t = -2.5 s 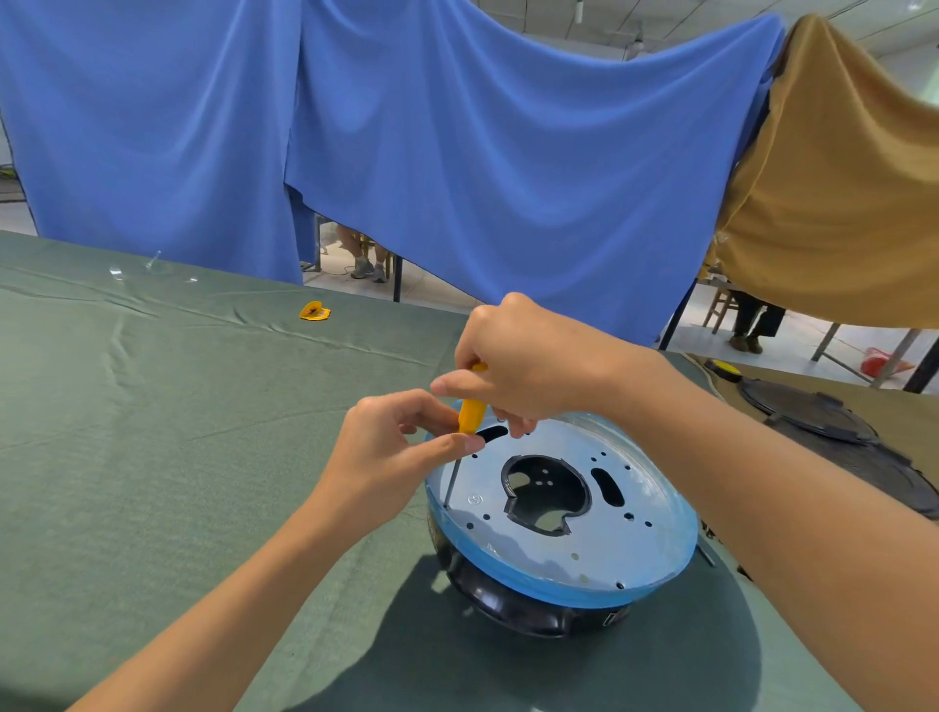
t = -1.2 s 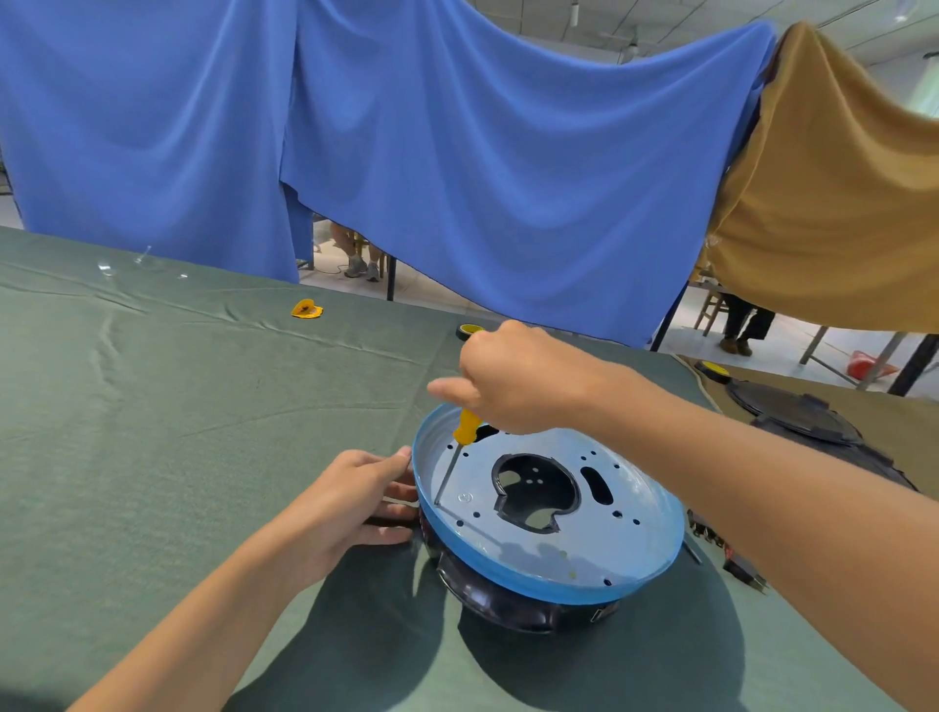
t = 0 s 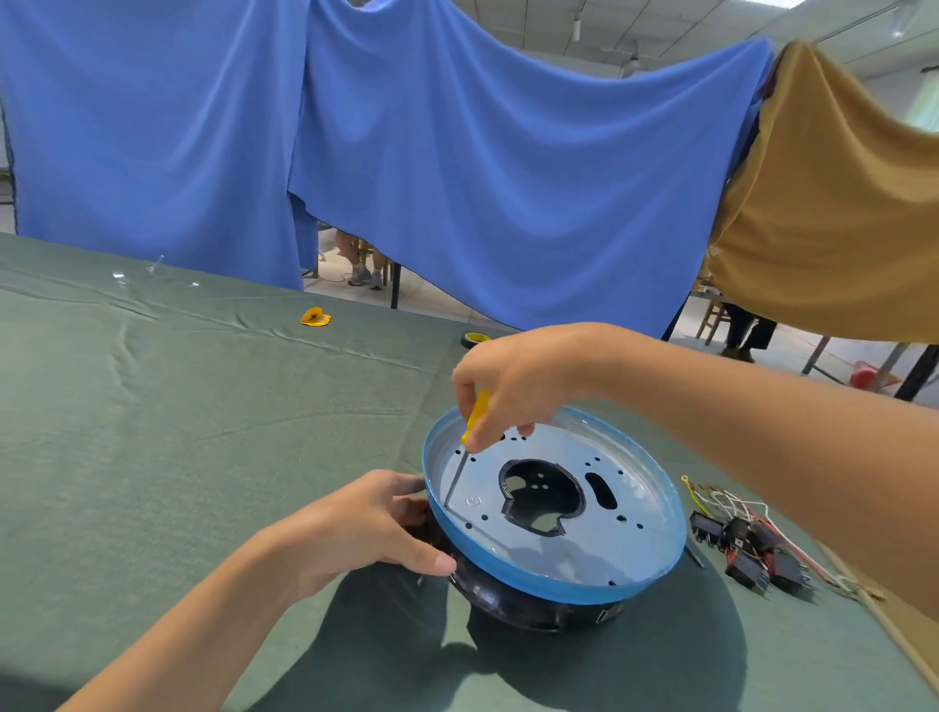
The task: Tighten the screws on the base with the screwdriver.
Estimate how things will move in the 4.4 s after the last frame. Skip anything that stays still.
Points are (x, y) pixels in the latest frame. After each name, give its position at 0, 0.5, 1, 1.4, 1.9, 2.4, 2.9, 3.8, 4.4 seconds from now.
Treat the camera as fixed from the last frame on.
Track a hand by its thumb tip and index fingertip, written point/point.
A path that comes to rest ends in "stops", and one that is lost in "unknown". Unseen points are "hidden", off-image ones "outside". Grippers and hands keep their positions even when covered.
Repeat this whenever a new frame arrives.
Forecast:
yellow-handled screwdriver: (469, 433) (454, 455) (456, 445) (458, 457) (469, 447) (448, 454) (453, 445) (455, 446) (496, 440)
left hand: (447, 576)/(470, 508) (431, 570)/(460, 510) (425, 555)/(447, 499) (421, 540)/(437, 492) (424, 527)/(439, 481) (421, 517)/(438, 481) (417, 518)/(436, 480) (417, 513)/(442, 483) (421, 494)/(451, 485)
right hand: (456, 442)/(480, 431) (449, 430)/(480, 419) (465, 443)/(461, 439) (453, 433)/(494, 420) (459, 428)/(485, 432) (455, 425)/(476, 435) (450, 439)/(464, 424) (451, 434)/(479, 425) (491, 426)/(510, 461)

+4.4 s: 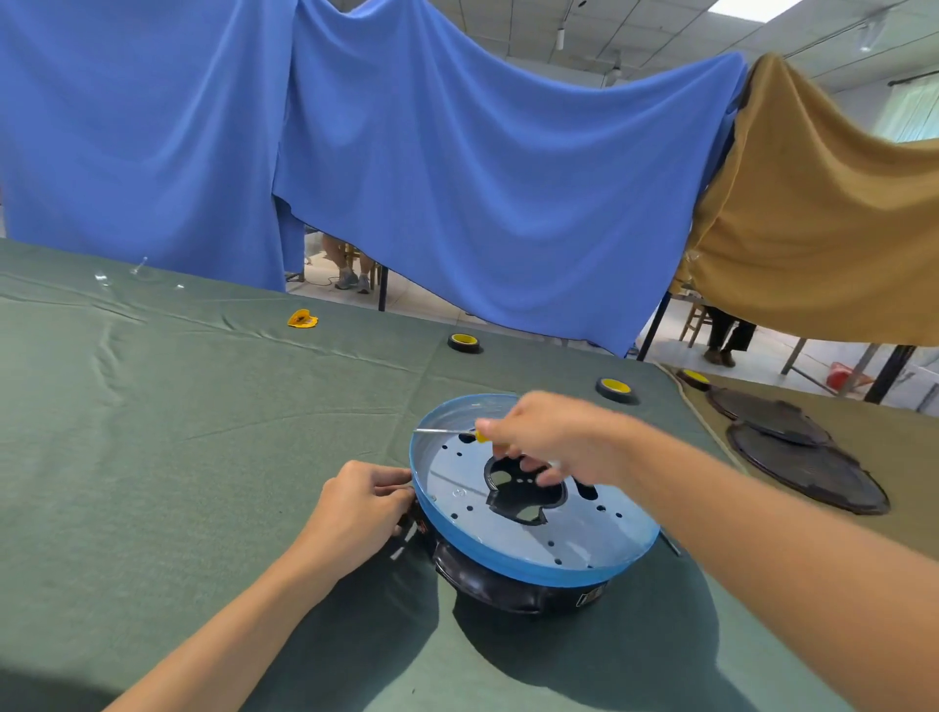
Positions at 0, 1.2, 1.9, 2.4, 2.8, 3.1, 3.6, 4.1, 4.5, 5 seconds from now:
yellow-handled screwdriver: (481, 435) (487, 420) (686, 412) (673, 471) (638, 469) (641, 471) (571, 438) (569, 412) (588, 400) (639, 384)
round blue and black appliance base: (531, 502) (532, 490) (526, 479) (514, 469) (506, 459) (507, 462) (513, 448) (521, 422) (502, 421) (455, 330)
left hand: (409, 489)/(438, 479) (453, 439)/(438, 473) (440, 433)/(436, 454) (433, 446)/(424, 439) (413, 438)/(408, 423) (419, 434)/(416, 429) (448, 392)/(435, 411) (499, 404)/(481, 425) (499, 420)/(478, 434) (479, 319)/(395, 264)
right hand: (476, 421)/(495, 455) (485, 403)/(485, 436) (673, 409)/(671, 423) (660, 484)/(670, 484) (630, 491)/(638, 500) (638, 493)/(649, 507) (563, 440)/(570, 447) (556, 411)/(567, 424) (567, 395)/(557, 409) (607, 380)/(591, 395)

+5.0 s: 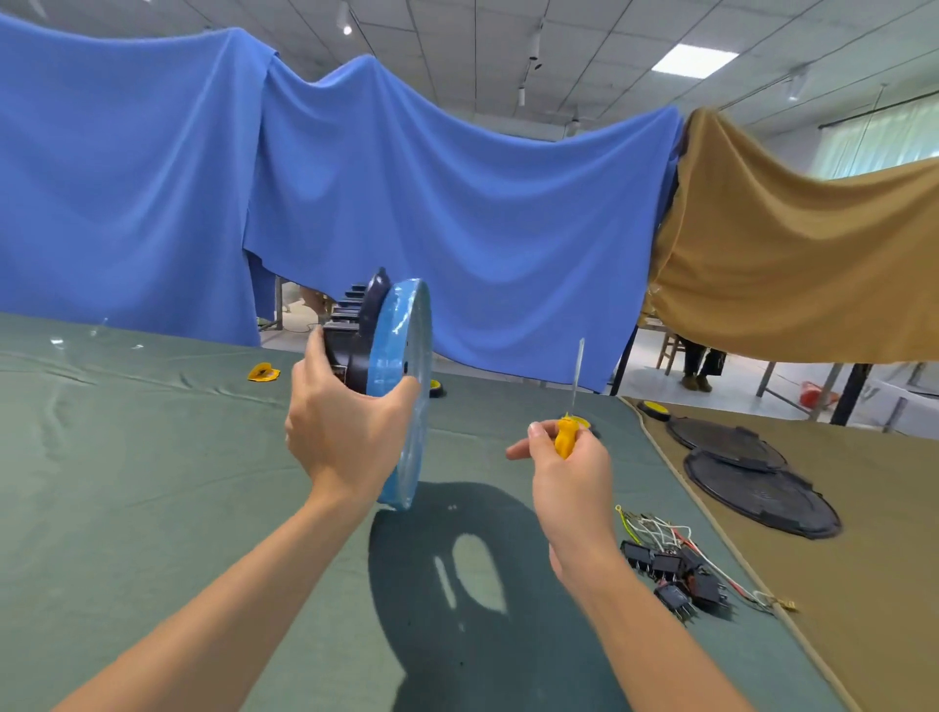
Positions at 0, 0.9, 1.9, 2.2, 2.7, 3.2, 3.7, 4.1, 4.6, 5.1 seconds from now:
yellow-handled screwdriver: (568, 426) (590, 451) (503, 476) (479, 485) (482, 482) (485, 485) (633, 473) (590, 515) (589, 498) (572, 514)
round blue and black appliance base: (384, 385) (428, 494) (424, 496) (424, 496) (426, 497) (425, 498) (433, 496) (435, 497) (437, 498) (426, 507)
left hand: (405, 373)/(326, 324) (463, 572)/(468, 490) (445, 525)/(432, 510) (445, 525)/(430, 513) (445, 523)/(431, 513) (445, 526)/(431, 514) (470, 567)/(454, 516) (455, 595)/(455, 516) (453, 596)/(457, 517) (455, 607)/(454, 526)
right hand: (538, 424)/(524, 439) (553, 450)/(548, 452) (473, 498)/(471, 500) (456, 504)/(455, 510) (453, 510)/(460, 511) (455, 509)/(460, 518) (600, 463)/(594, 488) (584, 523)/(603, 535) (587, 508)/(598, 524) (524, 524)/(523, 518)

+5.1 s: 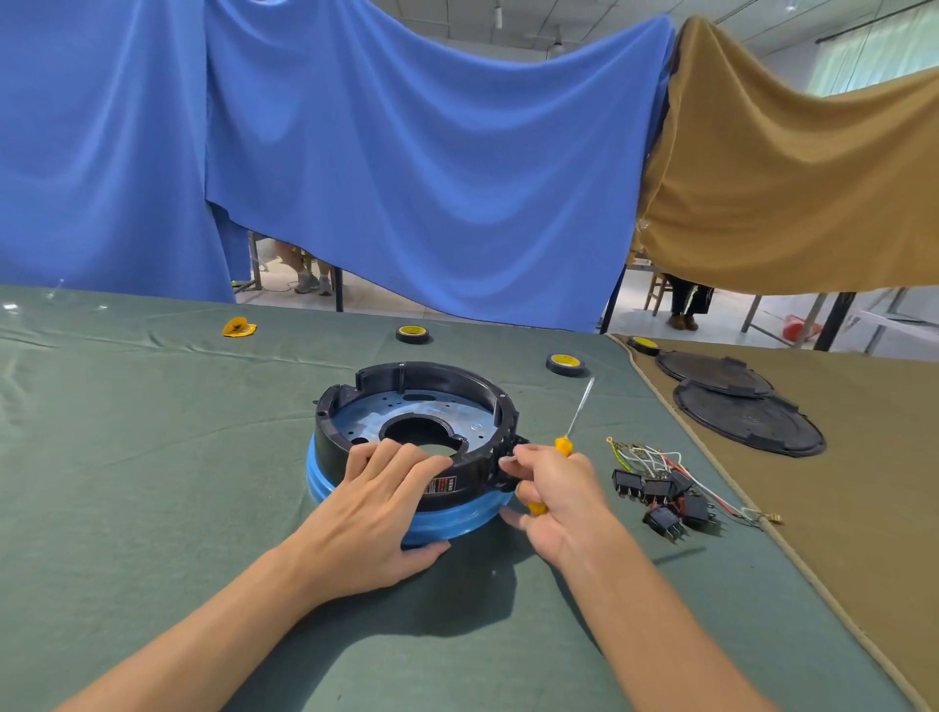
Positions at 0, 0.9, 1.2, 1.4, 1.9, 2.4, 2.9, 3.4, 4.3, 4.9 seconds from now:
yellow-handled screwdriver: (563, 445) (597, 394) (581, 353) (551, 344) (470, 352) (379, 361) (354, 357) (339, 356) (327, 395) (330, 397)
round blue and black appliance base: (414, 448) (437, 342) (418, 345) (424, 367) (420, 433) (420, 453) (418, 459) (421, 460) (414, 455) (424, 458)
long silver screw: hidden (535, 393) (498, 364) (460, 354) (391, 376) (343, 407) (321, 410) (317, 416) hidden hidden
left hand: (449, 541)/(444, 464) (474, 375)/(428, 316) (360, 265)/(356, 297) (334, 280)/(343, 323) (330, 355)/(331, 415) (320, 391)/(339, 440) (313, 387)/(344, 439) (319, 419)/(334, 446) (323, 420)/(323, 446) (320, 423)/(335, 441)
right hand: (515, 458)/(514, 452) (542, 377)/(536, 388) (511, 346)/(513, 354) (473, 353)/(476, 353) (408, 372)/(400, 368) (344, 390)/(342, 395) (322, 394)/(321, 400) (308, 395)/(309, 399) (327, 416)/(328, 414) (312, 415)/(337, 413)

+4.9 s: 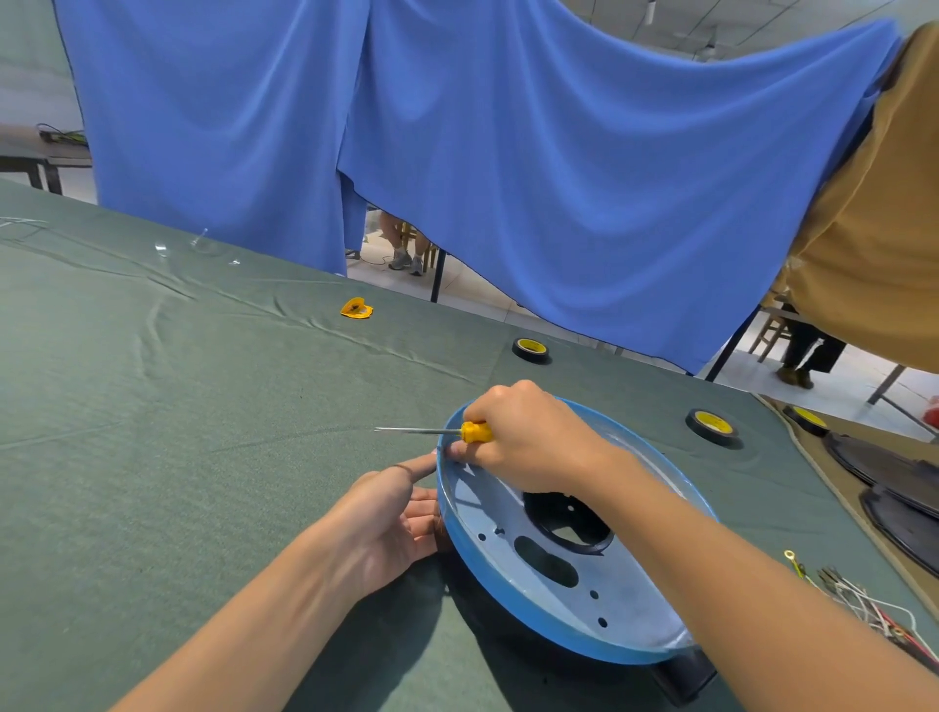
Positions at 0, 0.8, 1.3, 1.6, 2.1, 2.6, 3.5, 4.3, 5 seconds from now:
yellow-handled screwdriver: (471, 432) (465, 438) (492, 413) (527, 385) (509, 386) (497, 387) (480, 387) (485, 391) (473, 389)
left hand: (452, 458)/(466, 484) (454, 460)/(470, 495) (450, 460)/(460, 490) (450, 453)/(450, 491) (453, 452)/(456, 492) (453, 451)/(457, 492) (449, 435)/(460, 494) (461, 441)/(454, 494) (462, 442)/(457, 493)
right hand: (447, 447)/(478, 454) (449, 449)/(473, 458) (460, 427)/(484, 417) (518, 383)/(527, 373) (505, 353)/(510, 328) (491, 357)/(489, 330) (446, 357)/(487, 347) (446, 346)/(502, 366) (448, 361)/(472, 359)

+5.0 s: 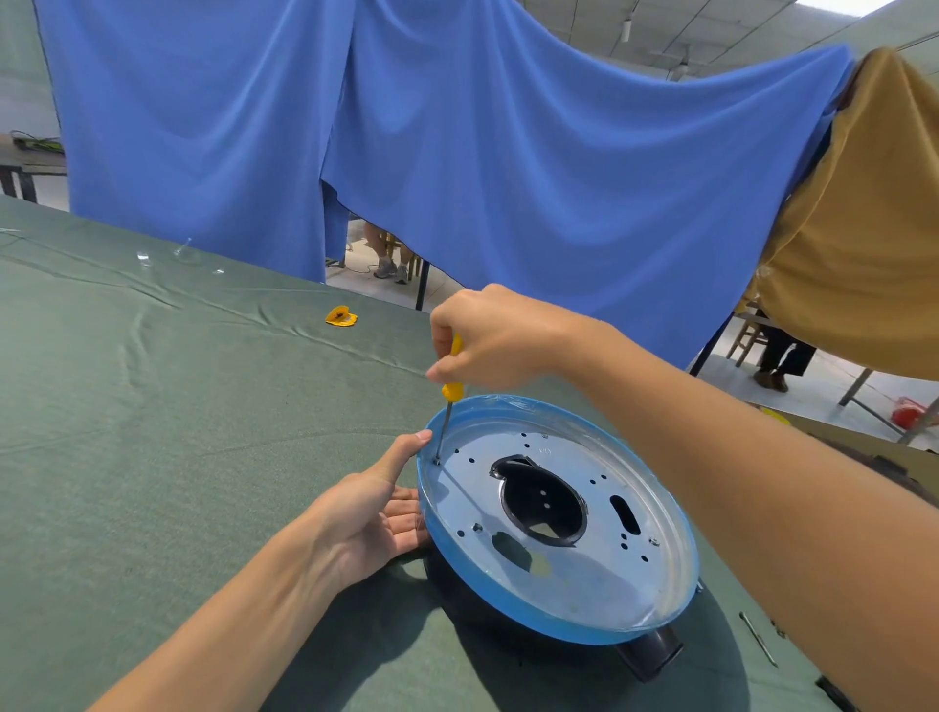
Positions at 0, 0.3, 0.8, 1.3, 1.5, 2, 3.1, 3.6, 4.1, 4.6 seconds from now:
yellow-handled screwdriver: (452, 391) (455, 390) (463, 394) (459, 392) (460, 396) (459, 397) (473, 473) (474, 483) (473, 490) (477, 496)
round blue and black appliance base: (555, 526) (555, 525) (554, 525) (555, 524) (554, 525) (568, 540) (590, 599) (592, 603) stops
long silver screw: (436, 461) (436, 461) (436, 462) (436, 461) (437, 463) (442, 483) (445, 562) (446, 570) stops
left hand: (442, 441)/(439, 492) (442, 442)/(438, 491) (442, 440)/(437, 491) (441, 441)/(436, 491) (442, 441)/(435, 491) (448, 469)/(436, 525) (457, 575)/(428, 613) (462, 584)/(434, 619) (467, 584)/(435, 580) (509, 543)/(482, 487)
right hand: (428, 365)/(450, 362) (437, 366)/(447, 350) (441, 359)/(459, 354) (431, 339)/(460, 342) (435, 374)/(451, 362) (421, 358)/(445, 363) (443, 445)/(463, 447) (466, 455)/(456, 450) (420, 447)/(480, 444) (416, 406)/(484, 420)

